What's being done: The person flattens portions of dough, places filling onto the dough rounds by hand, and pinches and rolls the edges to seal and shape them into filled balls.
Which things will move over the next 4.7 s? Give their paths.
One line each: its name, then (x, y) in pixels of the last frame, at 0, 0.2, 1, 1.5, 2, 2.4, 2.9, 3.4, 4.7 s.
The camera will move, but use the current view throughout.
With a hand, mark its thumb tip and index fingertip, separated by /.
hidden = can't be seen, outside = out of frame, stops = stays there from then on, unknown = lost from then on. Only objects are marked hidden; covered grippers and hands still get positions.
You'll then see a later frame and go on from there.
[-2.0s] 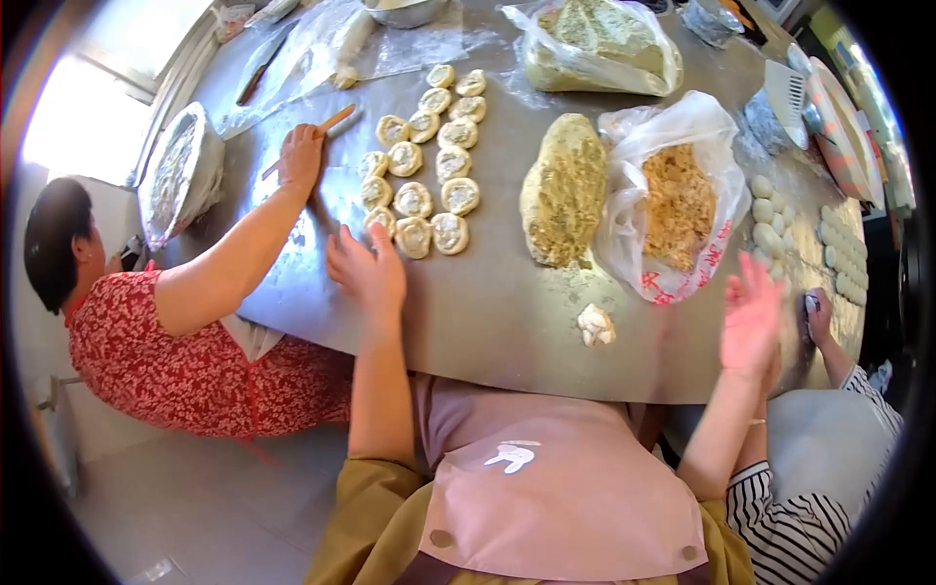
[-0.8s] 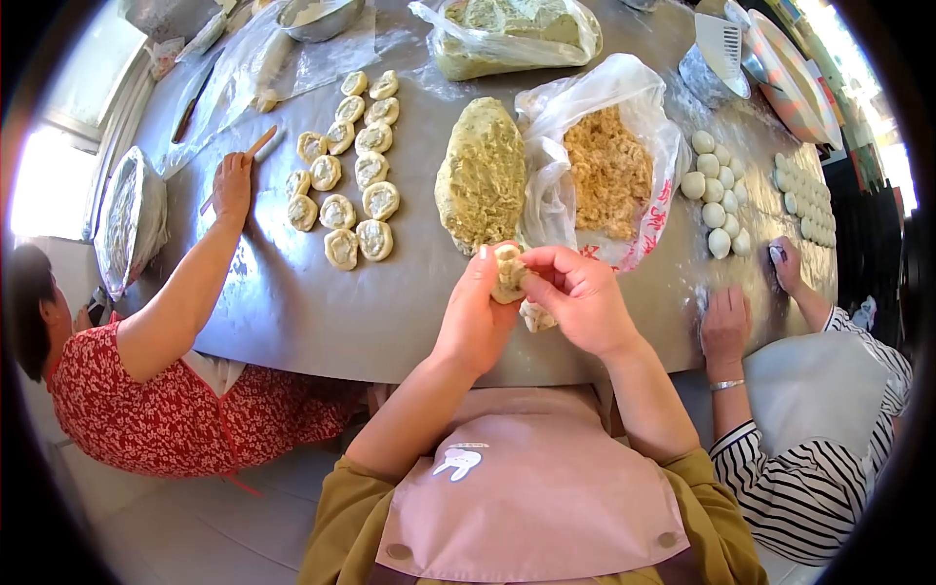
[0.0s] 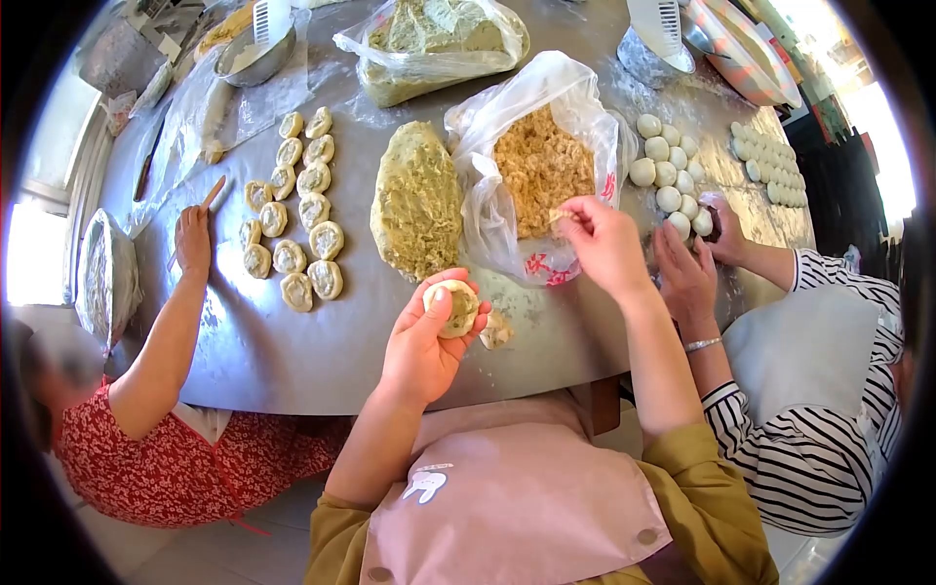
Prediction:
pale dough round: (452, 307) (477, 293) (515, 253) (518, 262) (515, 282) (527, 257) (508, 309) (522, 352) (477, 340)
pinch of brown filling: (559, 219) (559, 219) (519, 247) hidden hidden hidden hidden hidden hidden
left hand: (444, 290)/(460, 273) (478, 276)/(491, 263) (523, 242)/(531, 229) (514, 252)/(531, 233) (519, 264)/(547, 240) (524, 259)/(537, 223) (511, 330)/(519, 222) (546, 373)/(560, 268) (489, 357)/(487, 345)
right hand: (562, 222)/(564, 210) (562, 219)/(560, 206) (541, 252)/(536, 228) (514, 305)/(527, 219) (528, 279)/(515, 243) (560, 223)/(537, 205) (500, 256)/(489, 250) (477, 275)/(520, 199) (480, 347)/(483, 340)

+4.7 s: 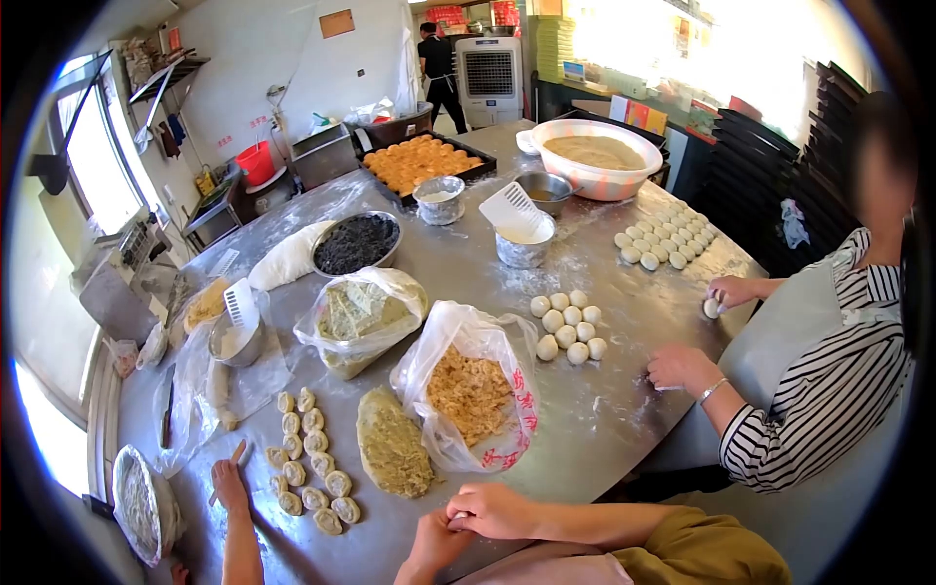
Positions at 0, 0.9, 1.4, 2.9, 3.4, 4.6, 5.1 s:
pale dough round: (459, 519) (409, 511) (434, 506) (615, 348) stops
pale dough round: (328, 521) (328, 521) (328, 521) (328, 521) (334, 521) (404, 507) (413, 519)
left hand: (474, 527)/(471, 520) (346, 496)/(389, 509) (407, 502)/(416, 485) (309, 536)/(286, 539) (337, 521)/(321, 524) (376, 502)/(396, 487) (395, 509)/(407, 499)
right hand: (454, 521)/(455, 517) (428, 520)/(423, 489) (428, 507)/(414, 493) (528, 419)/(504, 429) (461, 472)/(461, 463) (408, 507)/(404, 499) (478, 424)/(481, 404)

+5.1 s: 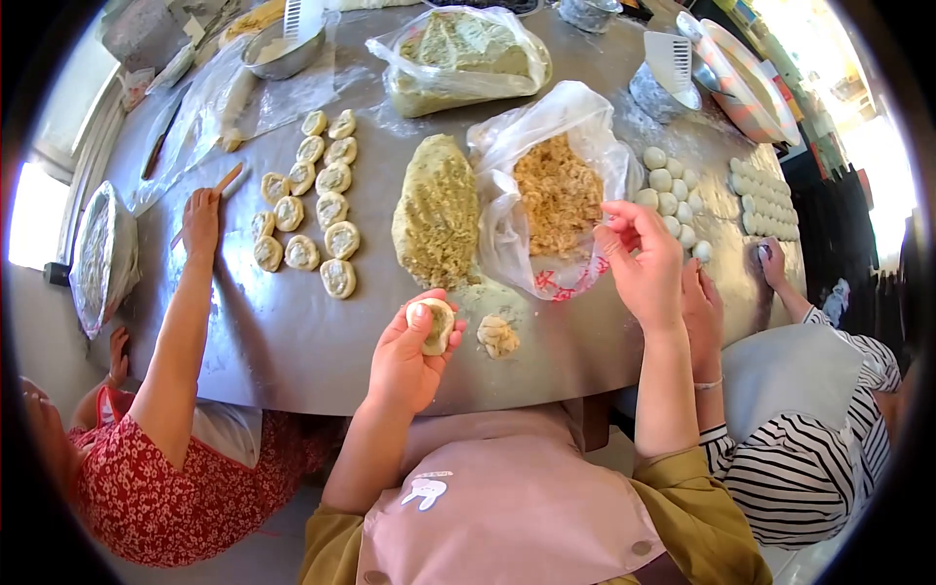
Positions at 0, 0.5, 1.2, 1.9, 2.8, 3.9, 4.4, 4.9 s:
pale dough round: (431, 325) (473, 324) (536, 238) (531, 255) (536, 284) hidden (487, 329) (462, 384)
left hand: (419, 305)/(437, 294) (478, 320)/(485, 292) (537, 221)/(544, 211) (536, 254)/(550, 237) (515, 287)/(526, 253) (528, 380)/(535, 299) (491, 344)/(491, 316) (483, 392)/(483, 403)
right hand: (591, 237)/(604, 214) (568, 244)/(574, 233) (560, 244)/(563, 227) (509, 290)/(526, 217) (603, 252)/(534, 209) (490, 328)/(498, 243) (472, 343)/(475, 318) (512, 311)/(516, 306)

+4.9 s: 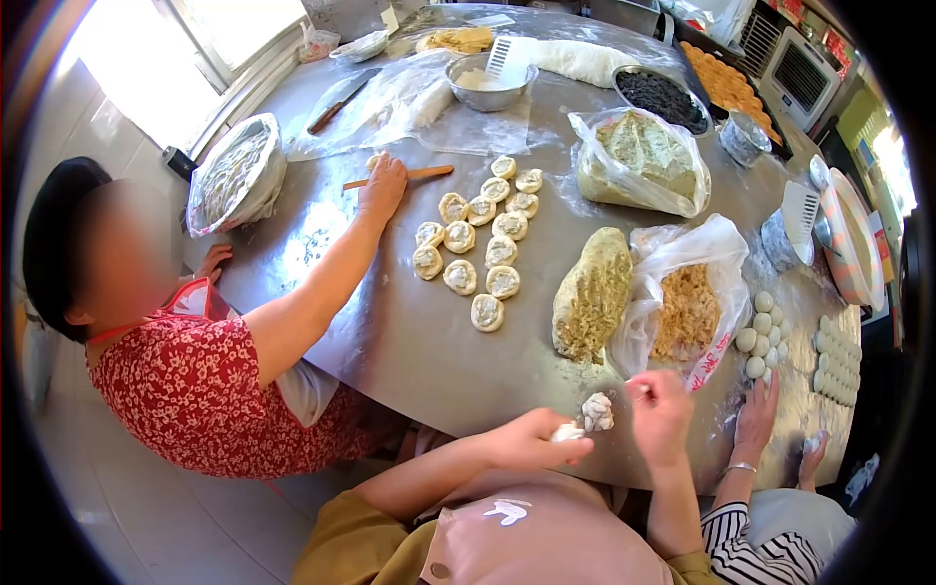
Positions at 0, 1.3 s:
pale dough round: (567, 434) (626, 408)
left hand: (585, 445)/(577, 456) (609, 393)/(633, 353)
right hand: (630, 390)/(636, 387) (659, 402)/(617, 390)

